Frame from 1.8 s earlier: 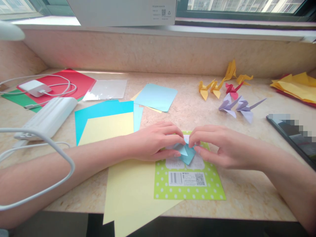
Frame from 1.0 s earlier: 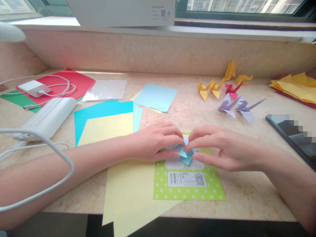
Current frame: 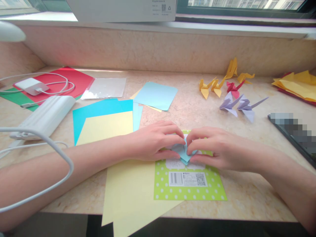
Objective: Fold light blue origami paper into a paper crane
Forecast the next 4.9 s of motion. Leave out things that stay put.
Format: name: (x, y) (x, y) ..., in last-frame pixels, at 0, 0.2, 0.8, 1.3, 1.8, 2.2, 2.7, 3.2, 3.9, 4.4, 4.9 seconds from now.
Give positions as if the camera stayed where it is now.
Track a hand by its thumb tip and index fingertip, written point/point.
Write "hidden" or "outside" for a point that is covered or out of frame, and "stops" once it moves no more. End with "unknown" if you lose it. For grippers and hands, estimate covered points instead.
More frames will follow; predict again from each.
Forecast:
partly folded light blue origami piece: (185, 153) (185, 154) (186, 146) (185, 146) (187, 144) (187, 144) (187, 143) (188, 143) (186, 143) (184, 133) (190, 126)
left hand: (180, 158)/(186, 149) (180, 157)/(186, 149) (172, 143)/(188, 143) (176, 148)/(180, 150) (177, 159)/(184, 161) (176, 153)/(186, 154) (178, 151)/(186, 152) (176, 152)/(185, 152) (175, 153)/(188, 151) (176, 140)/(177, 134) (178, 145)/(182, 141)
right hand: (193, 159)/(190, 159) (194, 158)/(188, 157) (195, 151)/(192, 148) (190, 147)/(189, 147) (193, 152)/(188, 152) (193, 152)/(193, 151) (194, 151)/(193, 149) (197, 150)/(193, 149) (195, 151)/(193, 148) (196, 132)/(192, 135) (200, 120)/(198, 114)

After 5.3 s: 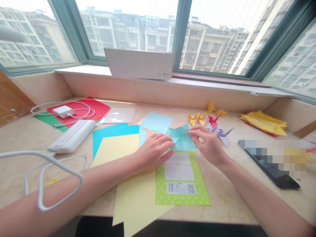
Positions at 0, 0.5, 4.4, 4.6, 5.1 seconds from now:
partly folded light blue origami piece: (182, 138) (176, 129) hidden hidden (189, 127)
light blue square paper sheet: (157, 122) (157, 122) (157, 122) (158, 125) (183, 116)
left hand: (173, 151)/(175, 147) (173, 119)/(175, 125) unknown
right hand: (194, 136)/(186, 135) (186, 129)/(182, 117) (164, 135)/(161, 132) (166, 131)/(165, 134) (201, 115)/(197, 116)

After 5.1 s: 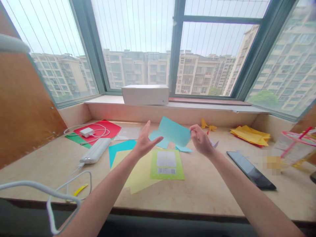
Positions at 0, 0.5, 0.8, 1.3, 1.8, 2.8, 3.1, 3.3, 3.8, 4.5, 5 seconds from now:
light blue square paper sheet: (174, 132) (180, 141) (178, 149) (182, 158) (186, 161) (187, 164) (186, 161) (187, 161) (182, 166) (173, 142) (179, 144)
left hand: (163, 138)/(153, 125) (171, 140)/(172, 144) (168, 139)/(169, 146) (178, 151)/(177, 150) (180, 150)/(179, 153) (182, 152)/(182, 155) (179, 148)/(179, 153) (178, 146)/(176, 149) (177, 148)/(169, 156) (163, 133)/(170, 141) (172, 144)/(173, 145)
right hand: (190, 131)/(188, 132) (189, 142)/(185, 138) (191, 148)/(184, 145) (185, 148)/(182, 145) (183, 145)/(180, 147) (185, 144)/(186, 146) (184, 145)/(181, 148) (183, 147)/(183, 151) (180, 156)/(185, 163) (188, 148)/(185, 145) (191, 142)/(190, 140)

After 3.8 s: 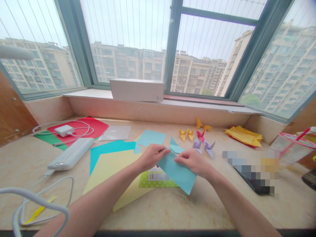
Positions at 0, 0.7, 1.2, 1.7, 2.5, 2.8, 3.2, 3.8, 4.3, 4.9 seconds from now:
light blue square paper sheet: (178, 172) (168, 144) (174, 146) (175, 147) (172, 138) (180, 143) (182, 144) (177, 139) (169, 144) (172, 144)
left hand: (172, 151)/(162, 160) (156, 133)/(164, 142) (167, 146)/(168, 147) (166, 146)/(168, 146) (169, 144)/(172, 148) (177, 152)/(178, 154) (179, 153)/(180, 156) (167, 143)/(169, 145) (163, 142)/(161, 137) (167, 143)/(166, 142)
right hand: (175, 159)/(180, 167) (185, 150)/(181, 147) (187, 143)/(186, 141) (189, 142)/(188, 142) (185, 146)/(175, 141) (176, 149)/(169, 154) (195, 137)/(186, 141) (193, 140)/(191, 138) (186, 145)/(185, 139) (182, 147)/(179, 147)

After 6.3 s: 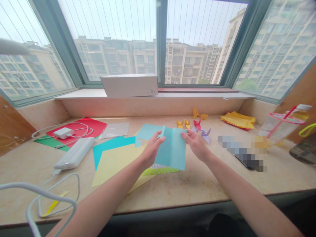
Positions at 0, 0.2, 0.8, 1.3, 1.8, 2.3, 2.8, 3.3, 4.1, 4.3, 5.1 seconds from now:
light blue square paper sheet: (171, 148) (172, 147) (171, 142) (170, 153) (172, 142) (171, 147) (170, 146) (173, 144) (176, 149) (177, 148) (175, 150)
left hand: (168, 138)/(166, 134) (166, 138)/(165, 133) (167, 138)/(166, 133) (163, 136)/(174, 140) (173, 146)/(176, 144) (169, 139)/(173, 146) (170, 140)/(172, 141) (175, 144)/(173, 141) (176, 148)/(174, 151) (175, 145)/(174, 152) (176, 147)/(174, 158)
right hand: (181, 134)/(179, 137) (181, 133)/(182, 133) (178, 140)/(174, 135) (180, 140)/(167, 139) (178, 137)/(175, 130) (176, 143)/(171, 138) (177, 144)/(170, 143) (178, 137)/(175, 136) (178, 137)/(176, 139) (179, 136)/(176, 138) (176, 141)/(174, 145)

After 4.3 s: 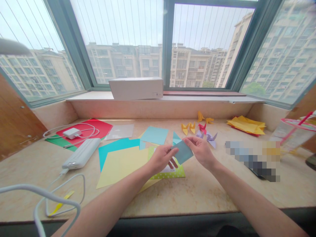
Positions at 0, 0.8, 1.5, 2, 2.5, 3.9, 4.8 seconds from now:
light blue square paper sheet: (182, 152) (181, 154) (175, 145) (173, 141) (169, 158) (176, 150) (175, 143)
left hand: (181, 149)/(179, 155) (182, 151)/(180, 162) (179, 147)/(177, 154) (175, 141)/(172, 155) (174, 146)/(172, 150) (172, 146)/(173, 148) (173, 141)/(173, 145)
right hand: (184, 139)/(181, 142) (181, 145)/(179, 149) (183, 142)/(179, 148) (179, 148)/(178, 155) (177, 157)/(181, 166) (184, 145)/(181, 146) (180, 147)/(179, 139)

